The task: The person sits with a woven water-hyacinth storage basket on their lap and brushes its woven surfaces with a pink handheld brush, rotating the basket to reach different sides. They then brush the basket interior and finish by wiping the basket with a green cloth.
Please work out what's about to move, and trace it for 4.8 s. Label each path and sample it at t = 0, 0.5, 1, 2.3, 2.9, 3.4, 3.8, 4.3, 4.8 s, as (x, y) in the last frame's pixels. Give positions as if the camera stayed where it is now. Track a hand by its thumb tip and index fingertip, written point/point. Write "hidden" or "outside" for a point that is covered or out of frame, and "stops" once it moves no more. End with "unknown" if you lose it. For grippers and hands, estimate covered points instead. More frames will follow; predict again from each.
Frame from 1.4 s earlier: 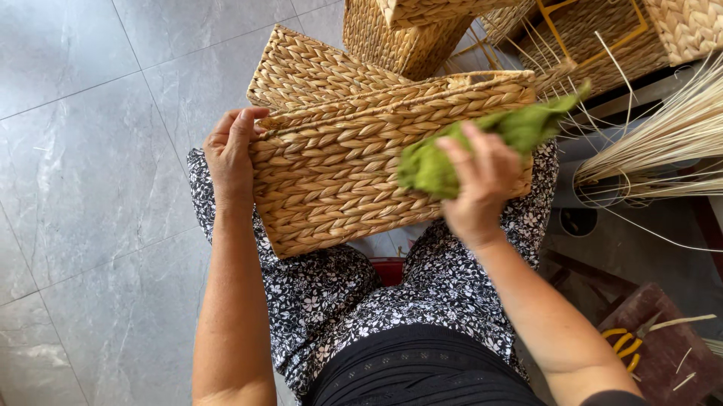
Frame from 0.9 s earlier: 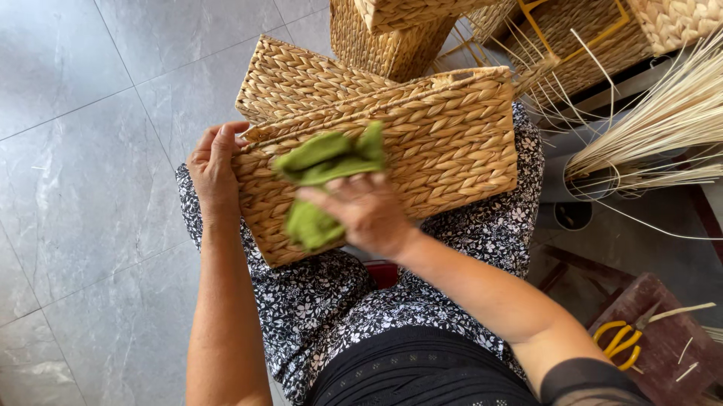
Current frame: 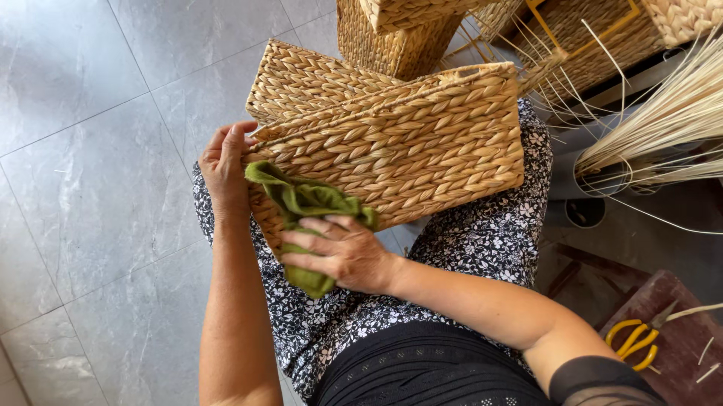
woven water-hyacinth basket: (386, 156) (382, 161) (378, 154) (378, 159) (370, 154) (374, 140) (380, 129) (371, 130) (375, 124)
green cloth: (307, 221) (503, 161) (314, 210) (402, 190) (511, 149) (520, 121) (539, 72) (522, 60) (298, 159)
left hand: (235, 125)/(251, 124) (237, 123)/(253, 123) (227, 122)/(243, 122) (226, 123)/(242, 121) (238, 143)/(259, 141) (243, 120)/(277, 109) (202, 154)/(252, 142) (205, 120)/(208, 86) (217, 101)/(226, 80)
right hand: (309, 260)/(290, 255) (466, 180)/(482, 152) (300, 247)/(271, 236) (384, 213)/(368, 204) (509, 149)/(522, 120) (522, 122)/(530, 98) (542, 74)/(541, 53) (519, 48)/(543, 25) (297, 161)/(251, 155)

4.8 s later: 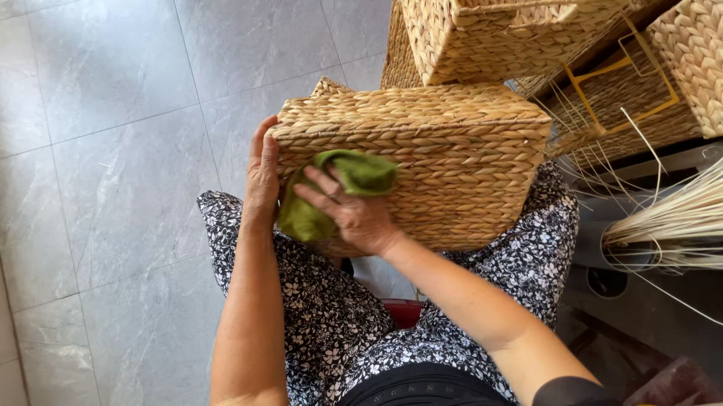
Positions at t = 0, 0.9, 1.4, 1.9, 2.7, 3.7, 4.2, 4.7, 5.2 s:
woven water-hyacinth basket: (409, 167) (415, 167) (418, 169) (410, 165) (417, 166) (412, 163) (394, 166) (393, 162) (386, 164)
green cloth: (333, 189) (346, 164) (515, 177) (340, 208) (367, 236) (339, 207) (504, 184) (331, 181) (498, 166)
left hand: (269, 129)/(279, 109) (277, 131)/(285, 110) (281, 133)/(288, 111) (266, 135)/(274, 112) (272, 128)/(278, 105) (267, 131)/(274, 109) (264, 139)/(271, 117) (255, 137)/(262, 115) (260, 138)/(263, 118)
right hand: (331, 192)/(291, 180) (322, 195)/(289, 168) (466, 187)/(484, 155) (329, 245)/(297, 226) (339, 253)/(326, 235) (323, 229)/(300, 208) (470, 184)/(500, 163) (309, 209)/(299, 185) (470, 172)/(501, 151)

